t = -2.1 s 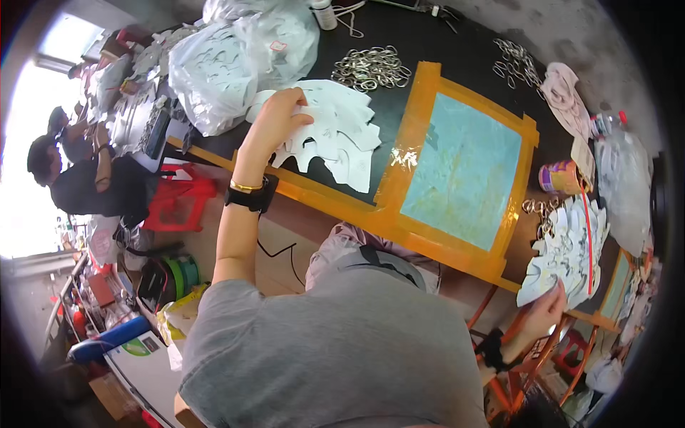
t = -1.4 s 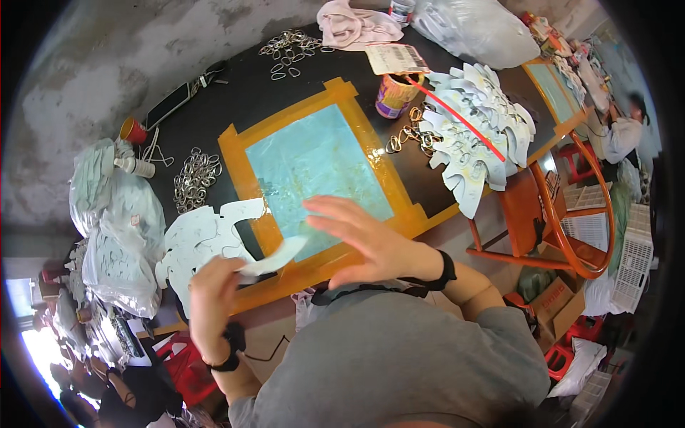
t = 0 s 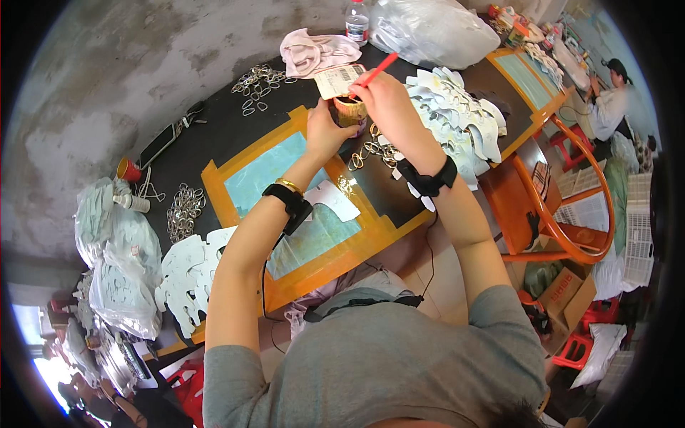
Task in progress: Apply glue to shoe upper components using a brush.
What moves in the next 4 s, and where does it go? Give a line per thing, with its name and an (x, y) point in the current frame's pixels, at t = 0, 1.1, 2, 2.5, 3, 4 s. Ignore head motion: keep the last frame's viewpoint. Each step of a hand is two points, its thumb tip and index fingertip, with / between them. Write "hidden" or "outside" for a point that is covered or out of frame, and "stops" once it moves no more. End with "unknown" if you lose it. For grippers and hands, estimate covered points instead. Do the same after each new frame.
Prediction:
red-handled glue brush: (372, 75) (423, 92) (418, 121) (385, 103) (397, 143) (412, 102)
left hand: (357, 129)/(335, 98) (362, 128)/(338, 99) (363, 128)/(338, 100) (348, 143)/(324, 109) (243, 219)/(242, 212) (161, 159)/(158, 152)
right hand: (353, 88)/(356, 85) (438, 83)/(423, 89) (426, 122)/(418, 113) (416, 119)/(407, 114) (411, 143)/(401, 136) (441, 124)/(431, 112)

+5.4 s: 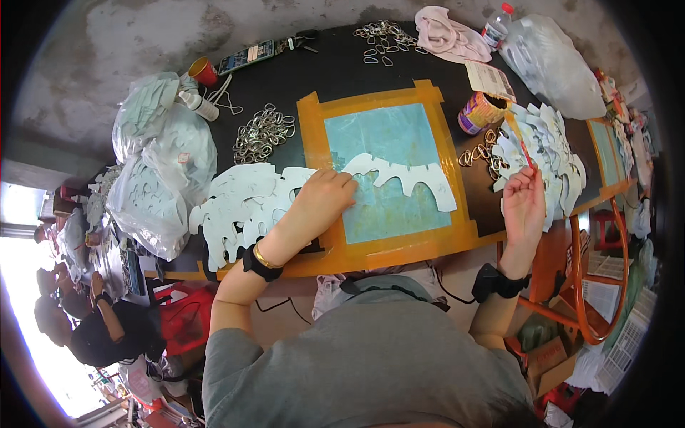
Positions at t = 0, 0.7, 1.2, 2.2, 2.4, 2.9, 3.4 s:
red-handled glue brush: (524, 150) (451, 168) (449, 177) (448, 203) (444, 215) (438, 215) (434, 217)
white notched shoe upper piece: (402, 173) (411, 179) (408, 188) (413, 197) stops
left hand: (348, 205)/(353, 188) (353, 203)/(361, 175) (368, 258)/(365, 215) (366, 239)/(362, 222) (371, 239)/(369, 222) stops
right hand: (540, 174)/(534, 165) (439, 159)/(434, 162) (468, 169)/(453, 174) (447, 195)/(439, 197) (432, 208)/(431, 207) (423, 210)/(423, 210) (417, 211)/(418, 210)

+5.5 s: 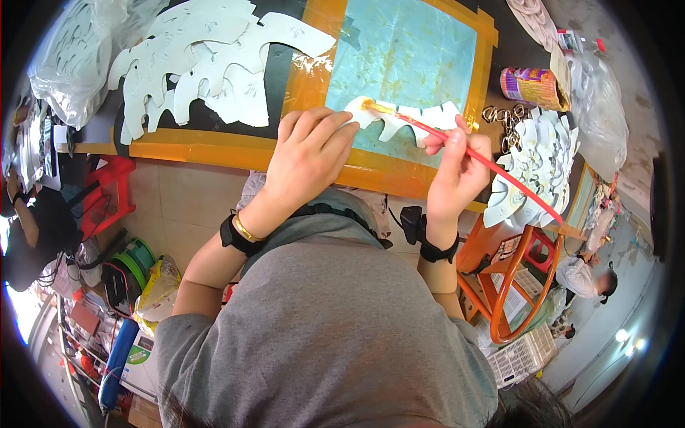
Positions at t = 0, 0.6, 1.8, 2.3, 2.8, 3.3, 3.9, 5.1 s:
red-handled glue brush: (471, 152) (471, 167) (469, 170) (471, 176) (465, 184) (476, 180) (494, 173) (464, 203)
right hand: (455, 132)/(450, 144) (456, 149)/(454, 152) (451, 149)/(450, 154) (451, 151)/(452, 159) (442, 157)/(443, 162) (468, 161)/(463, 159) (483, 165)/(480, 155) (442, 173)/(446, 170)

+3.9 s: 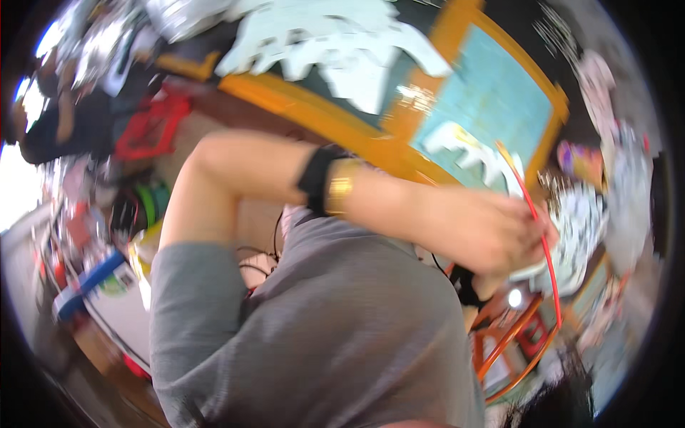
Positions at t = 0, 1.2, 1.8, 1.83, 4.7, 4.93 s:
red-handled glue brush: (538, 225) (511, 240) (516, 244) (514, 244) (525, 236) (519, 236)
left hand: (487, 257)/(496, 250) (424, 159)/(440, 155) (437, 182)/(462, 161) (437, 181)/(462, 161) unknown
right hand: (532, 215)/(531, 207) (500, 210)/(505, 207) (510, 213)/(511, 213) (507, 212)/(509, 212) (513, 205)/(515, 204) (509, 205)/(511, 204)

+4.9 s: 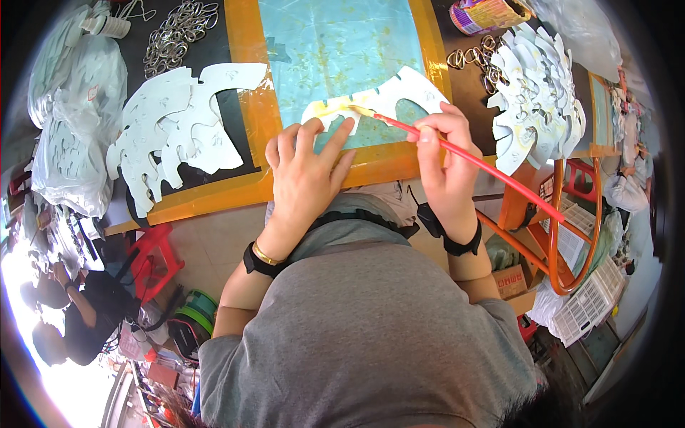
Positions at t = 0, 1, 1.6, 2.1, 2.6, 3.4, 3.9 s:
red-handled glue brush: (460, 151) (422, 174) (430, 166) (443, 162) (433, 178) (451, 168) (452, 161)
right hand: (424, 130)/(425, 128) (381, 149)/(378, 147) (394, 140)/(393, 138) (403, 137)/(403, 133) (391, 148)/(391, 145) (413, 142)/(413, 139) (415, 136)/(415, 134)

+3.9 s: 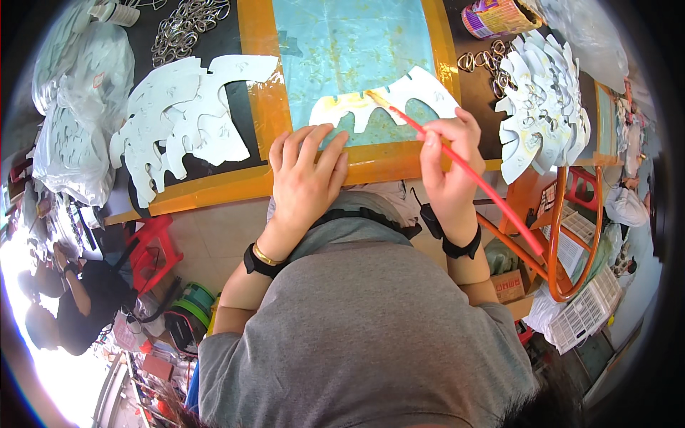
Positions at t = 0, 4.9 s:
red-handled glue brush: (460, 163) (440, 166)
right hand: (424, 136)/(424, 134) (395, 140)/(394, 137)

